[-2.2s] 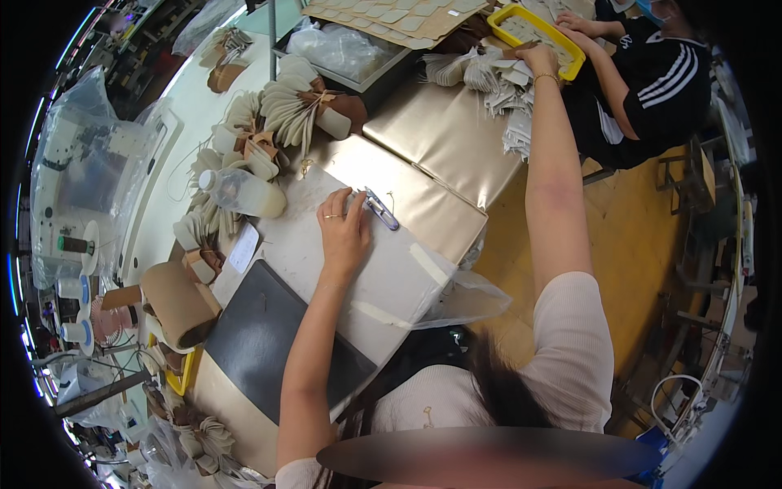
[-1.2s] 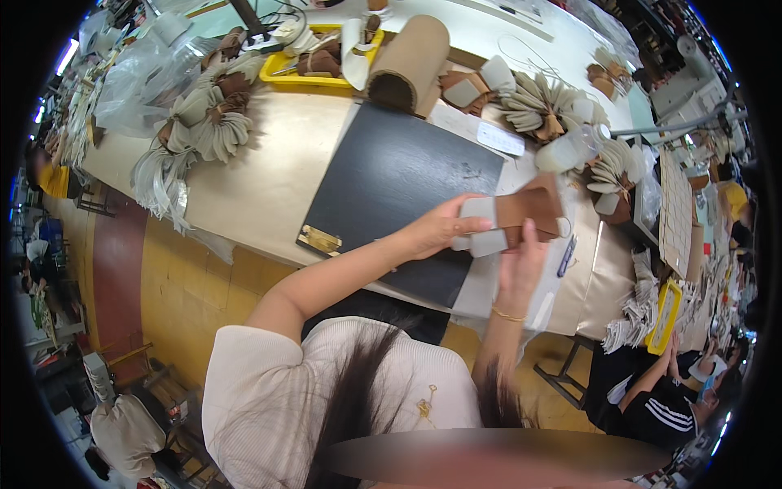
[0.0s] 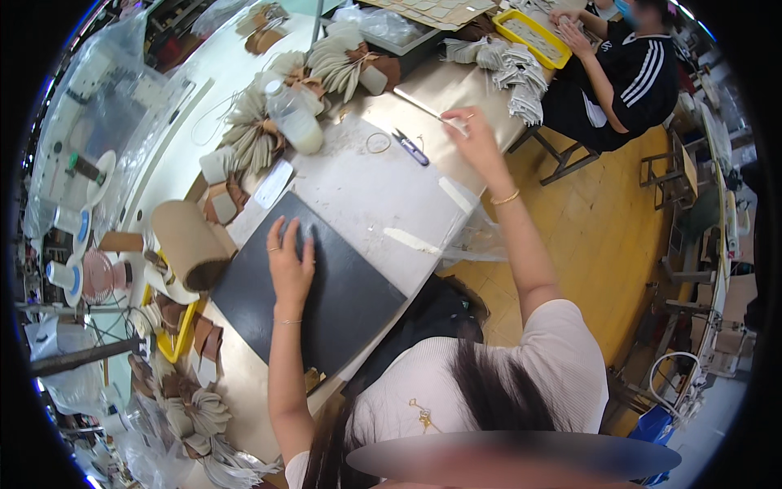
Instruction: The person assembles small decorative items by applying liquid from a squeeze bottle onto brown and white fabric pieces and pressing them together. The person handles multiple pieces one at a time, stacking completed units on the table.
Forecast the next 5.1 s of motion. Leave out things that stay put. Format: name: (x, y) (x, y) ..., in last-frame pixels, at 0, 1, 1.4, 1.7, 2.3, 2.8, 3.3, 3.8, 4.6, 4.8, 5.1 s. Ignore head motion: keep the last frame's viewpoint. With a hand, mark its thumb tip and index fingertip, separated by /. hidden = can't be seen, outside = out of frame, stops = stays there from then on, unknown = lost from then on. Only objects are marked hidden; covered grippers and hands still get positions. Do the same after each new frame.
bundle of beige fabric pieces: (461, 51) (456, 55) (442, 80) (449, 95) (434, 110) (343, 161) (362, 166) (418, 132) (413, 111) stops
bundle of off-white fabric pieces: (490, 54) (483, 48) (457, 59) (481, 76) (472, 110) (368, 189) (392, 108) (396, 91) stops
right hand: (445, 126)/(444, 117) (473, 63)/(464, 50) (460, 94)/(444, 72) (476, 106)/(482, 86) (445, 142)/(453, 100) (389, 189)/(354, 184) (410, 108)/(388, 93) (439, 84)/(429, 69) (473, 46)/(473, 42) (469, 42)/(470, 41) (472, 39)/(477, 31)

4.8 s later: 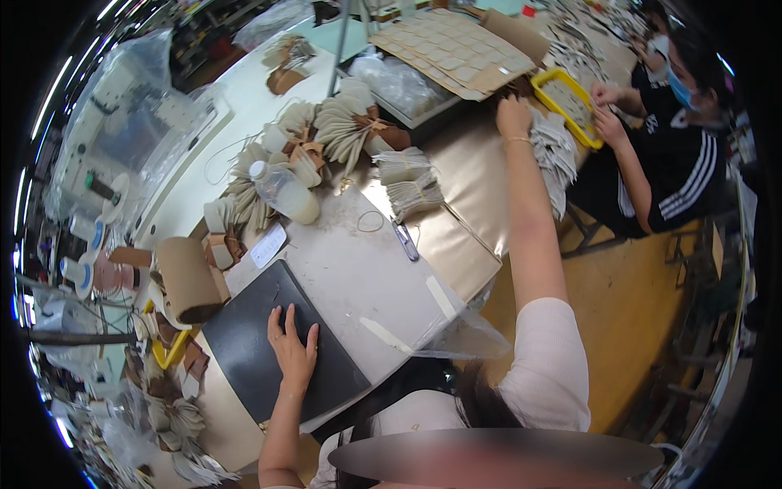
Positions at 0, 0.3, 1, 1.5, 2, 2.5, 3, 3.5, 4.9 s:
stack of brown leather pieces: (517, 88) (510, 100) (314, 312) (272, 368) (274, 376) (297, 432) (269, 386) (270, 388) (269, 408)
yellow rubber band: hidden hidden (324, 300) (283, 352) (291, 369) (318, 394) (378, 207) (347, 214) (370, 225)
left hand: (312, 326)/(291, 303) (314, 325)/(298, 304) (304, 315)/(334, 287) (271, 362)/(294, 343) (298, 372)/(291, 348) (300, 442)/(311, 402) (268, 388)/(279, 363) (264, 388)/(275, 367) (289, 409)/(274, 402)
right hand: (502, 105)/(504, 104) (503, 104)/(511, 95) (336, 293)/(337, 285) (306, 358)/(297, 351) (301, 371)/(300, 369) (314, 331)/(320, 332) (379, 210)/(376, 207) (344, 219)/(338, 205) (291, 388)/(277, 372)

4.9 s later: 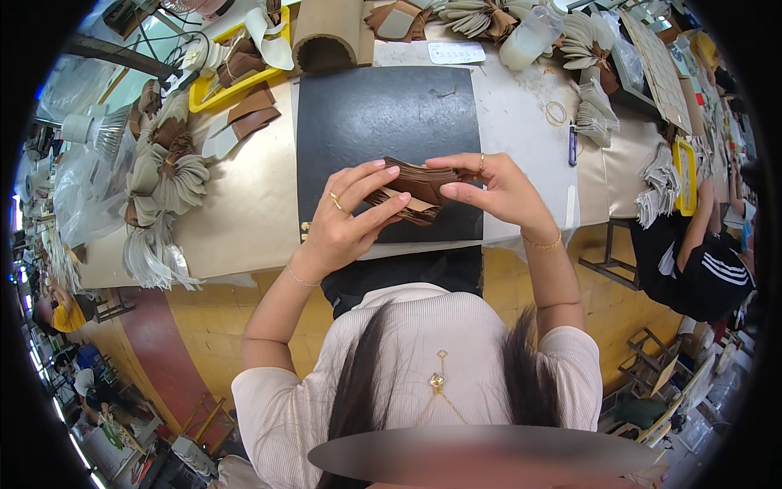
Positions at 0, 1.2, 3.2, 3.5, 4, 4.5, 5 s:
stack of brown leather pieces: (407, 199) (393, 222) (255, 226) stops
stack of brown leather pieces: (424, 178) (405, 154) (246, 187) stops
bundle of long white strips: hidden hidden (668, 178) (684, 170) (516, 171) (398, 166) (407, 174)
bundle of long white strips: hidden hidden (655, 168) (655, 168) (655, 168) (659, 159) (692, 184)
left hand: (396, 218)/(409, 197) (387, 239)/(388, 208) (399, 178)/(384, 144) (403, 174)/(390, 140) (535, 176)/(524, 158) (365, 142)/(407, 161) (374, 145)/(418, 174)
right hand: (444, 191)/(428, 165) (428, 144)/(418, 125) (668, 169)/(673, 188) (687, 177)/(688, 183) (550, 224)/(555, 200) (649, 159)/(662, 170) (696, 190)/(697, 183)

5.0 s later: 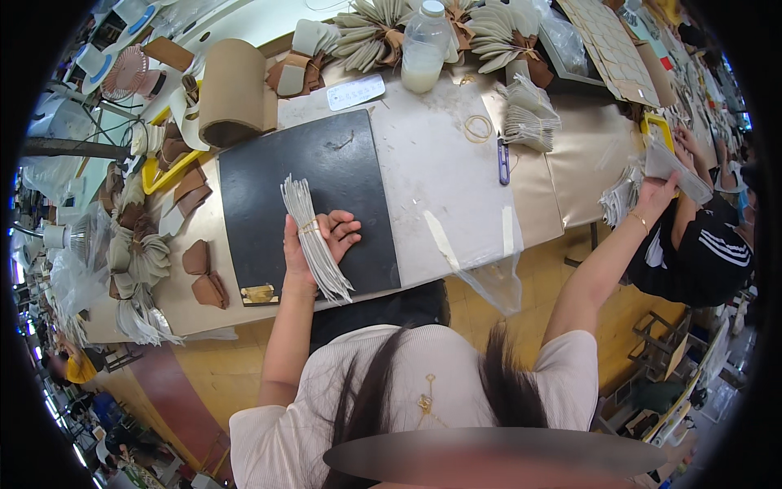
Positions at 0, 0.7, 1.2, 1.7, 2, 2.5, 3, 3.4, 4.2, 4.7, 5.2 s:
bundle of long white strips: (313, 237) (342, 246) (242, 281) (263, 285) (267, 278) (283, 231) (289, 229) (299, 227) (308, 219) (308, 219) hidden
bundle of long white strips: (668, 165) (335, 249) (247, 282) (270, 287) (271, 279) (266, 239) (270, 238) (291, 232) (285, 239) (293, 244) (353, 241)
bundle of long white strips: (621, 198) (621, 198) (621, 198) (621, 198) (621, 198) (631, 195) (630, 191) (639, 190) (322, 160) (319, 217) (366, 204)
black work mat: (308, 203) (308, 203) (307, 211) (316, 215) stops
left hand: (278, 215)/(322, 236) (334, 239)/(347, 222) (236, 269)/(242, 255) (260, 283)/(254, 260) (273, 283)/(261, 254) (239, 215)/(283, 198) (238, 219)/(285, 197) (261, 209)/(300, 196) (278, 220)/(239, 209) (265, 247)/(266, 236) (331, 239)/(345, 229)
right hand: (674, 171)/(674, 162) (355, 252)/(356, 237) (376, 200)/(393, 164) (383, 204)/(393, 170) (393, 195)/(398, 168) (631, 177)/(656, 185) (626, 184)/(644, 187) (619, 202)/(648, 193) (359, 189)/(347, 169) (332, 201)/(345, 171) (329, 202)/(348, 176)

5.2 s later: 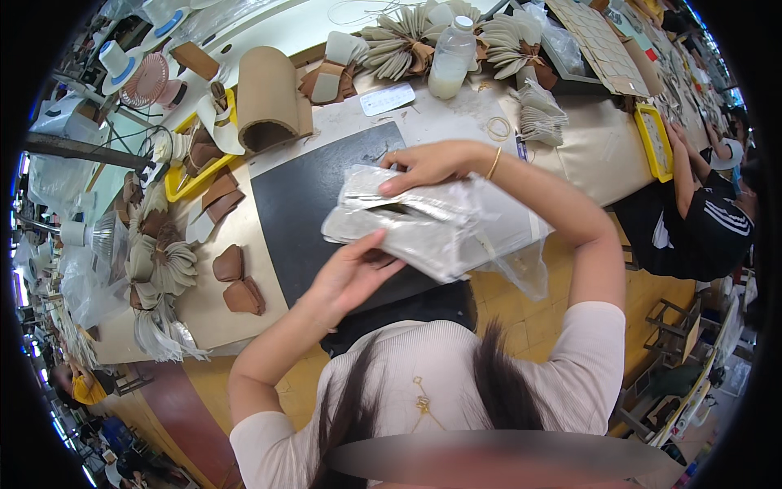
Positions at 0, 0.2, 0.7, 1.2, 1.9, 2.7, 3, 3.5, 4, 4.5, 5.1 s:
bundle of long white strips: (397, 235) (466, 183) (477, 153) stops
bundle of long white strips: (409, 198) (466, 141) (434, 128) (463, 116) stops
arched cardboard stand: (269, 99) (269, 99) (269, 99) (269, 99) (269, 99) (269, 99) (269, 99) (269, 99) (263, 94) (232, 85) (334, 227)
left hand: (380, 231)/(388, 224) (454, 186)/(460, 180) (460, 170)/(468, 176) (487, 174)/(483, 124) (451, 159)/(433, 98) (303, 192)/(292, 178) (304, 190)/(293, 177) (300, 190)/(277, 171) (251, 122)/(239, 87) (214, 117)/(215, 106) (357, 302)/(331, 261)
right hand: (378, 195)/(385, 176) (440, 151)/(424, 140) (455, 129)/(436, 97) (558, 128)/(568, 113) (582, 132)/(588, 130) (599, 153)/(598, 155) (479, 245)/(480, 247) (442, 199)/(445, 192) (384, 246)/(378, 232) (384, 246)/(378, 234) (409, 183)/(406, 168)

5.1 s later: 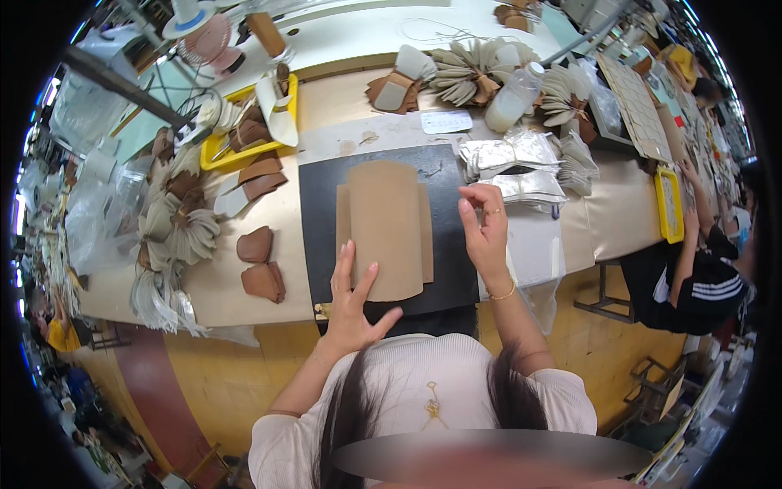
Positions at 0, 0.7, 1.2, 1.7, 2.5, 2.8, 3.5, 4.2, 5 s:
arched cardboard stand: (385, 230) (402, 264) (396, 263) (396, 263) (396, 263) (396, 263) (396, 263) (399, 260) (331, 88)
fanned bundle of brown-and-white pieces: (398, 84) (405, 82) (356, 117) (356, 152) (368, 167) (362, 167) (304, 169) (298, 209) (306, 253)
left hand: (389, 307)/(378, 261) (370, 192)/(390, 198) (322, 139)/(335, 139) (355, 155)/(361, 158) (364, 170)/(346, 169) (354, 173)/(358, 175) (294, 189)/(321, 186) (280, 224)/(297, 207) (295, 261)/(304, 246)
right hand: (462, 203)/(462, 189) (403, 68)/(418, 77) (373, 105)/(373, 95) (367, 133)/(370, 129) (359, 97)/(345, 102) (374, 144)/(383, 141) (336, 169)/(337, 144) (446, 315)/(392, 279) (359, 105)/(336, 71)

